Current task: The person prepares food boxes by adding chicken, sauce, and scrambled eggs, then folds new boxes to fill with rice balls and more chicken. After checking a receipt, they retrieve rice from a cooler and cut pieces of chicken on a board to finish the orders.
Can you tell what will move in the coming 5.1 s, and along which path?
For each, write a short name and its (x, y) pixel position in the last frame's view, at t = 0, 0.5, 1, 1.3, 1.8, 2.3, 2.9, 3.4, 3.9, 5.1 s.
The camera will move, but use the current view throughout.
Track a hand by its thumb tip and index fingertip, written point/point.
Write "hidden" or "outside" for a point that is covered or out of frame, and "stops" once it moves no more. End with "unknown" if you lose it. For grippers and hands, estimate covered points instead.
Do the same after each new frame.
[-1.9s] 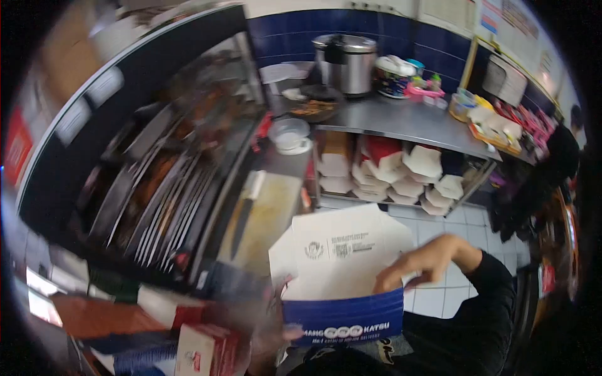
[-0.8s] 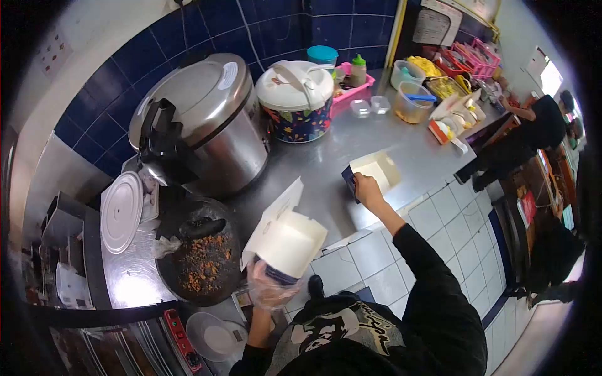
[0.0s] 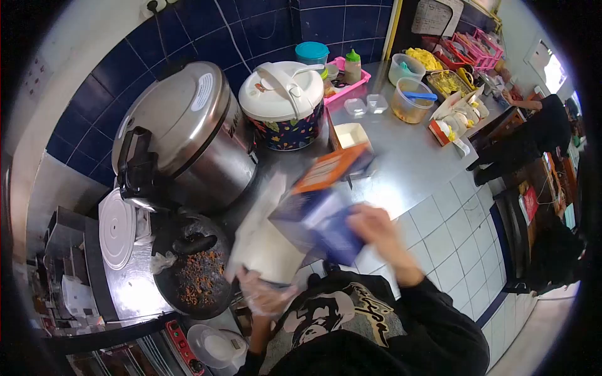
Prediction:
blue and orange paper food box: (325, 207) (385, 151) (375, 150) stops
blue and orange paper food box: (267, 246) (287, 258) (299, 245) (301, 242) (366, 221) (348, 218) stops
blue and orange paper food box: hidden hidden hidden hidden (281, 232) (288, 205) stops
paper-wrapped rice ball: hidden hidden hidden hidden hidden hidden (254, 370) (250, 370) (301, 369) outside
left hand: (299, 283)/(268, 266) (311, 290)/(277, 277) (318, 276)/(292, 259) (320, 282)/(291, 257) (298, 264)/(270, 252) (293, 328)/(284, 326) (269, 368)/(261, 370) (250, 368)/(244, 370) outside/(270, 373) outside/(273, 372)
right hand: (354, 226)/(350, 219) (388, 173)/(384, 170) (305, 262)/(299, 260) (295, 271)/(292, 268) (355, 265)/(354, 260) (337, 295)/(333, 288) (366, 354)/(362, 350) (344, 360)/(340, 358) (302, 374)/(301, 363) outside

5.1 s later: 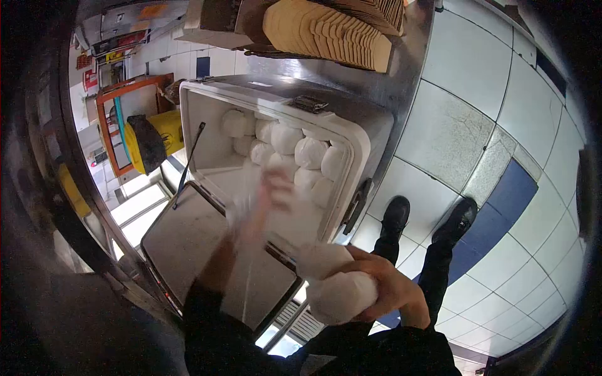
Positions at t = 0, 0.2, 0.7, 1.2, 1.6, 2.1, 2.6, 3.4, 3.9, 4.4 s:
paper-wrapped rice ball: (340, 296) (368, 304) (416, 308) (430, 320) (434, 333) hidden hidden hidden hidden hidden
paper-wrapped rice ball: (323, 260) (338, 289) (379, 309) (387, 311) (387, 315) (489, 371) hidden hidden hidden hidden
paper-wrapped rice ball: (237, 123) (239, 127) (264, 139) (268, 159) (273, 185) (282, 232) hidden hidden hidden hidden
paper-wrapped rice ball: (311, 153) (311, 153) (311, 153) (317, 144) (314, 147) (302, 189) hidden hidden hidden hidden
left hand: (259, 184)/(282, 168) (236, 121)/(232, 118) (256, 140)/(259, 134) (312, 151)/(313, 136) (324, 157)/(323, 140) (301, 231)/(277, 204) unknown
right hand: (356, 319)/(331, 274) (386, 319)/(353, 281) (434, 318)/(402, 289) (444, 320)/(411, 290) (451, 336)/(424, 305) unknown

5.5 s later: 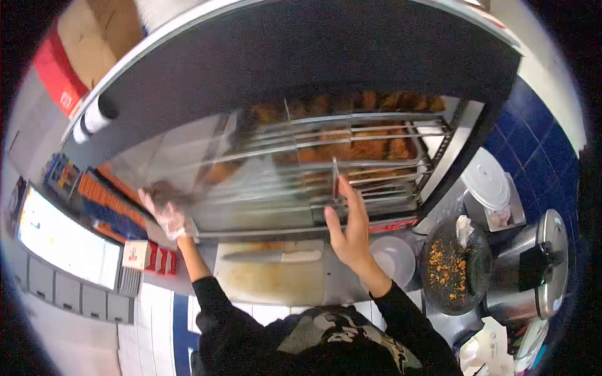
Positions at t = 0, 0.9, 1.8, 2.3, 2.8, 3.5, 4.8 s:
sliding glass warmer door: (268, 169) (193, 193) stops
large white-handled knife: (273, 256) (283, 258) (298, 274) (250, 277) (252, 280) (240, 277) (241, 276)
fried chicken cutlet: hidden hidden (258, 244) (244, 276) stops
left hand: (173, 197)/(149, 187) (298, 122)/(291, 103) (251, 251)/(239, 239) (223, 271)/(218, 265) (237, 253)/(237, 249) (230, 250)/(228, 247) (221, 246)/(219, 244)
right hand: (329, 207)/(344, 177) (300, 260)/(293, 250) (312, 281)/(308, 270) (280, 298)/(284, 290) (267, 292)/(272, 286) (253, 289)/(260, 284) (256, 287)/(264, 279)

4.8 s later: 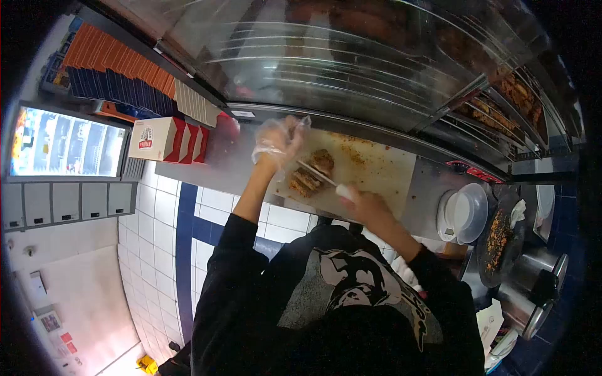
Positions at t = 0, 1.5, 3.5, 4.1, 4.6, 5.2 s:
large white-handled knife: (324, 178) (351, 167) (479, 318) (503, 268) (501, 263) (504, 263)
fried chicken cutlet: (311, 174) (316, 159) hidden (477, 327) stops
left hand: (303, 130)/(296, 126) (302, 202)/(326, 171) (550, 223)/(553, 210) (506, 28)/(494, 10) (508, 15)/(501, 0) (528, 74)/(522, 48)
right hand: (342, 197)/(351, 188) (380, 200)/(387, 188) (449, 319)/(449, 312) (470, 276)/(469, 271) stops

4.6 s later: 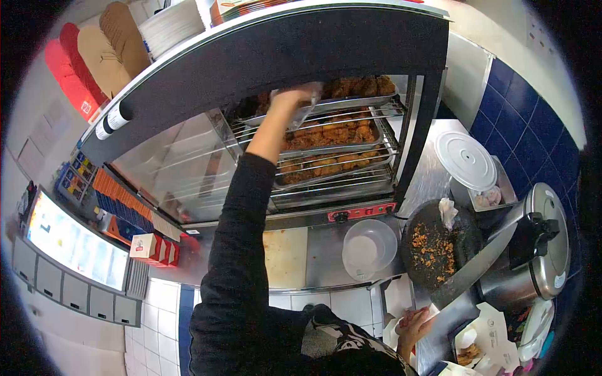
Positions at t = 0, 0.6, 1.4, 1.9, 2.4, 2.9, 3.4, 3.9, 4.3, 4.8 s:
large white-handled knife: (466, 276) (463, 275) (277, 260) (279, 268) (278, 279) (272, 279) (281, 267) (276, 263) (273, 262) (307, 270)
fried chicken cutlet: hidden (296, 117) (250, 253) (250, 253) (250, 253) (250, 253) (250, 253) (250, 253) (250, 253) (259, 253)
left hand: (308, 71)/(306, 61) (296, 116)/(285, 102) (240, 255)/(238, 250) (264, 253)/(266, 240) (263, 260)/(267, 246) (255, 257)/(251, 249) (261, 247)/(257, 243) (254, 242)/(253, 240) (256, 254)/(252, 242) (260, 284)/(281, 262)
right hand: (425, 309)/(422, 306) (420, 308)/(418, 306) (301, 273)/(309, 267) (291, 278)/(299, 271) (288, 290)/(297, 284) (281, 288)/(290, 281) (295, 275)/(304, 266) (293, 270)/(300, 262) (286, 268)/(295, 262) (324, 304)/(336, 297)

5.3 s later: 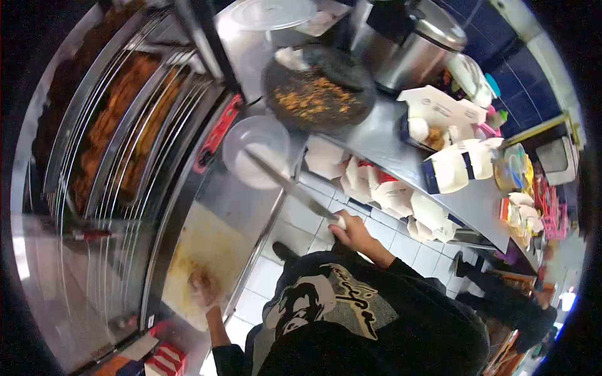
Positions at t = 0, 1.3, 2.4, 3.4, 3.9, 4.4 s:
large white-handled knife: (297, 192) (443, 77) (414, 71) (237, 244) (234, 253) (238, 259)
left hand: (206, 275)/(196, 272) (83, 120)/(71, 135) (54, 179)/(41, 181) (225, 282)/(213, 282) (231, 269)/(221, 272) (218, 289)/(209, 289)
right hand: (332, 225)/(337, 212) (433, 133)/(427, 135) (409, 124)/(402, 133) (285, 235)/(278, 223) (263, 247)/(261, 234) (269, 252)/(264, 237)

